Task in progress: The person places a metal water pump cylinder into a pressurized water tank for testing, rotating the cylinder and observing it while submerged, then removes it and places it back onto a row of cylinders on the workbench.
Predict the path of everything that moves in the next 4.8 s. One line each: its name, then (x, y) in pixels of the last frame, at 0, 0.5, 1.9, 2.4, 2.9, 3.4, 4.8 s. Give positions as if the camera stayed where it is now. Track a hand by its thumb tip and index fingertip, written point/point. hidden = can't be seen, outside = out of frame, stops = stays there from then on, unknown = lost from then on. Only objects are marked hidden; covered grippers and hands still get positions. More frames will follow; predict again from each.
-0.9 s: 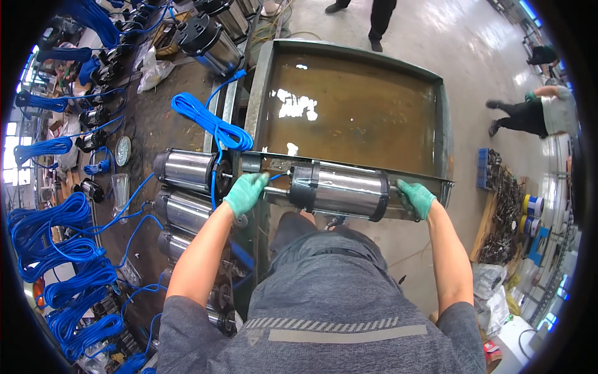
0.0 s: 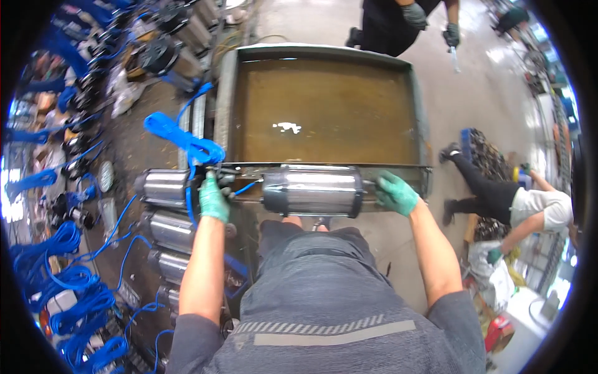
steel pump cylinder with black end caps: (311, 192) (319, 190) (311, 189) (311, 189) (311, 192) (182, 131) (137, 154)
coiled blue power cable: (184, 139) (184, 139) (186, 141) (155, 141) hidden hidden (32, 189)
left hand: (209, 170)/(219, 173) (229, 185)/(234, 188) (199, 134)/(191, 148) (156, 137)/(163, 137) unknown
right hand: (381, 176)/(373, 178) (371, 189)/(370, 181) (367, 193)/(371, 181) (354, 194)/(364, 184) (352, 193)/(357, 183) (268, 127)/(275, 126) (322, 119)/(321, 129)

